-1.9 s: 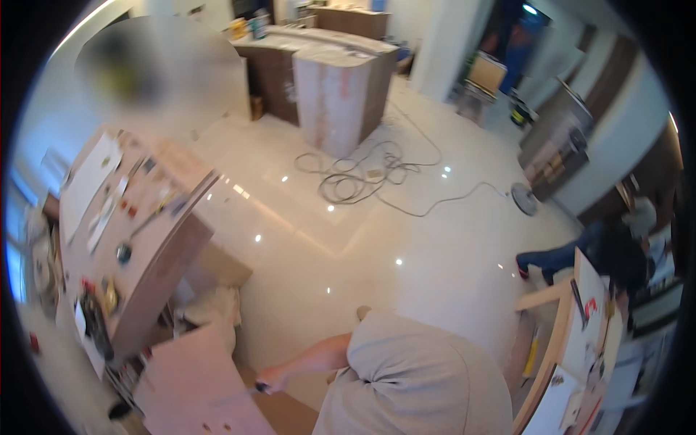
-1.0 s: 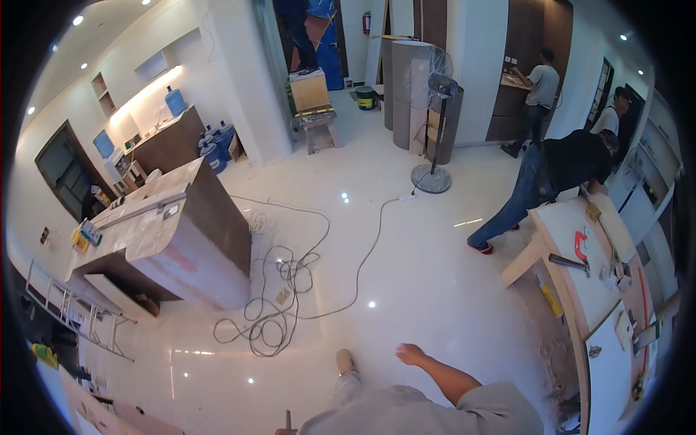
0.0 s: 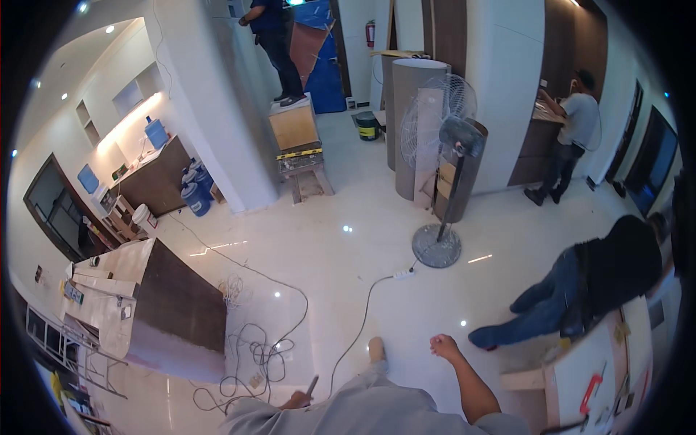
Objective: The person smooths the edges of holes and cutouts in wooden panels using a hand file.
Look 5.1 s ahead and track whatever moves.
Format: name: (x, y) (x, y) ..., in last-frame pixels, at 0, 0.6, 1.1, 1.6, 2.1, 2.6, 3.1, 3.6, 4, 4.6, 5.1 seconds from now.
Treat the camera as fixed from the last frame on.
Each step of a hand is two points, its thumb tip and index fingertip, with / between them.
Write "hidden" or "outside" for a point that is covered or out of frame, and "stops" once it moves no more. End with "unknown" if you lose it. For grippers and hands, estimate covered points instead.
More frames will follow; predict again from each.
hand file with black and yellow handle: (310, 390) (336, 281) (367, 369) (392, 358) (392, 341) (408, 364) (366, 336) (380, 387) (371, 349) (375, 372) (376, 356)
pedestal fan: (448, 147) (448, 147) (435, 151) (432, 154) (419, 158) (432, 148) stops
left hand: (313, 393)/(308, 396) (341, 286)/(339, 291) (379, 365)/(379, 372) (401, 359)/(403, 364) (399, 341)/(401, 347) (412, 356)/(414, 361) (374, 338)/(377, 343) (389, 385)/(389, 391) (380, 353)/(382, 358) (387, 373)/(384, 380) (383, 357)/(386, 362)
right hand: (432, 342)/(432, 343) (445, 235)/(453, 230) (449, 196)/(457, 196) (454, 198)/(459, 200) (434, 191)/(435, 194) (475, 236)/(472, 239) (435, 230)/(433, 234) (450, 120)/(450, 110) (462, 108)/(461, 100) (460, 105)/(457, 98) (458, 106)/(453, 98)

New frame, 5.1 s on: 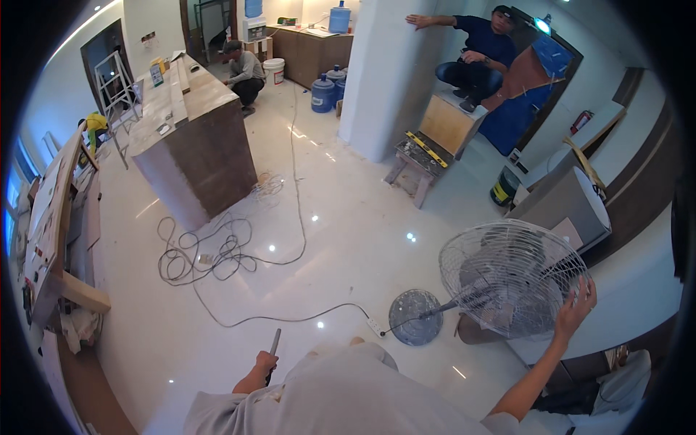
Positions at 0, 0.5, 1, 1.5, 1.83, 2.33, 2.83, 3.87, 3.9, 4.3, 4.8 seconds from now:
hand file with black and yellow handle: (274, 349) (268, 351) (270, 346) (259, 350) (243, 363) (221, 381) (224, 368) (228, 334) (229, 335) (231, 343) (242, 351)
pedestal fan: (508, 283) (509, 278) (511, 278) (507, 286) (507, 286) (507, 286) (509, 284) (519, 276) (518, 273) (522, 287) (507, 266)
left hand: (276, 357)/(274, 361) (270, 362)/(267, 364) (271, 357)/(265, 360) (263, 360)/(259, 364) (244, 375)/(239, 379) (229, 387)/(230, 392) (229, 375)/(226, 379) (232, 346)/(228, 350) (232, 346)/(228, 350) (236, 350)/(235, 354) (245, 363)/(242, 371)
right hand: (575, 285)/(581, 272) (571, 285)/(579, 275) (556, 290)/(568, 282) (374, 317)/(375, 306) (382, 331)/(387, 324) (384, 301)/(400, 287) (484, 276)/(509, 279) (488, 225)/(513, 240) (487, 221)/(512, 237) (498, 226)/(519, 241) (455, 228)/(477, 229)

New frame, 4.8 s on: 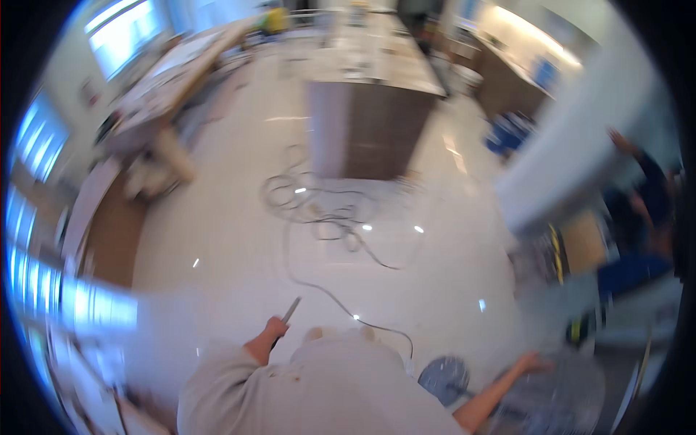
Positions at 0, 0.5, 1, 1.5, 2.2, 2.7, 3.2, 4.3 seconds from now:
hand file with black and yellow handle: (287, 316) (271, 331) (228, 350) (174, 321) (191, 216) (175, 203) (119, 181) (136, 194)
pedestal fan: (544, 394) (501, 409) (442, 421) (365, 423) hidden hidden hidden hidden
plywood panel with three round holes: (92, 207) (92, 207) (92, 207) (92, 207) (92, 207) (92, 207) (92, 207) (95, 235)
left hand: (283, 328)/(275, 332) (276, 336)/(277, 343) (227, 347)/(236, 350) (174, 316)/(180, 314) (158, 335)/(162, 335) (118, 252)/(121, 255) (92, 251)/(100, 256) (86, 251)/(86, 255)
right hand: (533, 336)/(546, 348) (368, 305)/(368, 298) (250, 294)/(253, 294) (190, 317)/(191, 319) (196, 223)/(198, 220) (175, 211)/(177, 212) (119, 190)/(121, 188) (135, 208)/(137, 203)

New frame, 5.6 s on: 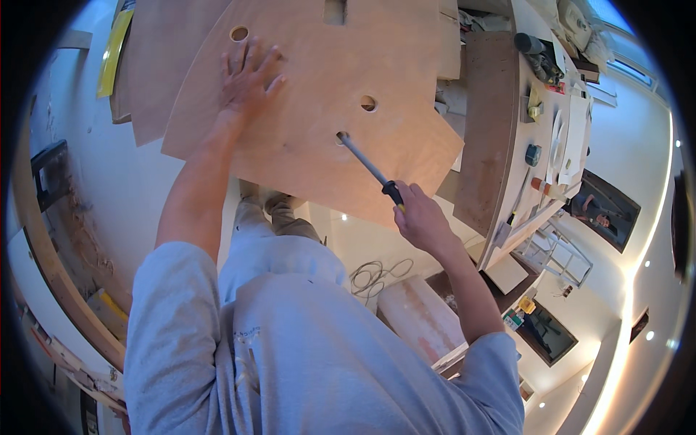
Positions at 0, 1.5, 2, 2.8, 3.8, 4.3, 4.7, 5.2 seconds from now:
hand file with black and yellow handle: (373, 171) (369, 157) (360, 156) (341, 159) (344, 138) (351, 147) (361, 148) (336, 156)
plywood panel with three round holes: (315, 120) (299, 122) (297, 118) (302, 106) (323, 113) (334, 116) (312, 110) (313, 111)
right hand: (400, 205)/(401, 181) (393, 183)/(388, 160) (381, 158)/(372, 165) (348, 161)/(345, 165) (356, 146)/(357, 146) (354, 163)/(356, 156) (378, 141)/(368, 148) (334, 168)/(336, 172)

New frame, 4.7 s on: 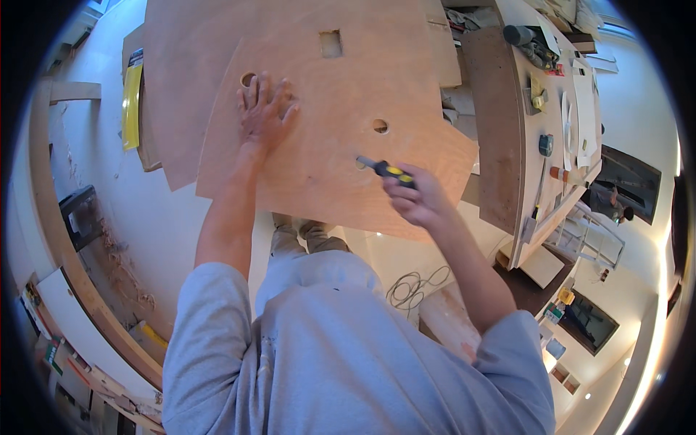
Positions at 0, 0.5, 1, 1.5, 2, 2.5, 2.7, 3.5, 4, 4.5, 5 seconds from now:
hand file with black and yellow handle: (381, 169) (359, 179) (375, 162) (381, 159) (378, 178) (458, 229) (455, 209) (391, 257) (457, 254) (403, 232) (364, 195)
plywood panel with three round holes: (332, 141) (332, 142) (331, 145) (330, 149) (336, 143) (336, 144) (343, 141) (313, 180) (284, 198) (274, 229) (267, 202)
left hand: (294, 104)/(285, 77) (299, 103)/(289, 76) (297, 102)/(287, 74) (298, 103)/(288, 76) (296, 101)/(286, 74) (292, 101)/(282, 73) (291, 99)/(280, 71) (329, 258)/(332, 249) (282, 280)/(280, 271) (281, 301)/(276, 295) (234, 290)/(237, 283)
right hand: (394, 160)/(386, 168) (359, 190)/(362, 194) (386, 168)/(381, 157) (406, 165)/(395, 153) (395, 192)/(390, 187) (434, 237)/(434, 241) (439, 211)/(438, 216) (370, 275)/(373, 280) (428, 256)/(424, 252) (328, 227)/(333, 222) (353, 208)/(355, 207)

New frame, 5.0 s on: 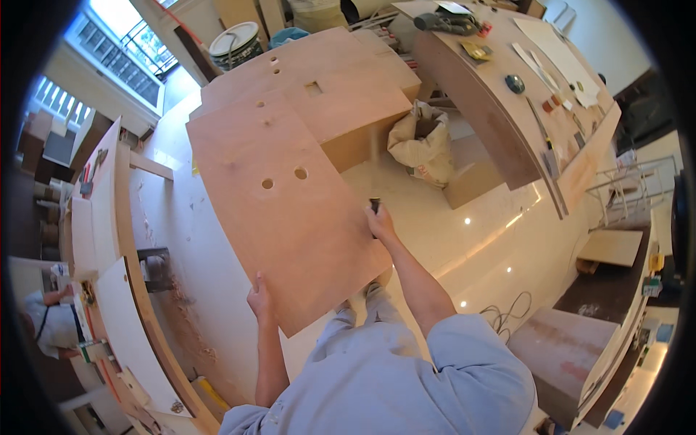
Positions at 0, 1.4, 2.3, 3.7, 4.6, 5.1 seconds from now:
hand file with black and yellow handle: (375, 190) (364, 243) (374, 161) (348, 177) (330, 177) (330, 179)
plywood panel with three round holes: (288, 196) (324, 182) (310, 172) (307, 169) stops
left hand: (261, 271)/(268, 276) (243, 225)/(223, 226) (240, 270)/(245, 271) (280, 144)/(267, 131) (278, 140)/(267, 128) (283, 140)/(270, 125)
right hand: (368, 203)/(373, 206) (341, 265)/(350, 262) (354, 173)/(362, 175) (380, 179)/(368, 168) (341, 170)/(344, 172) (338, 171)/(343, 174)

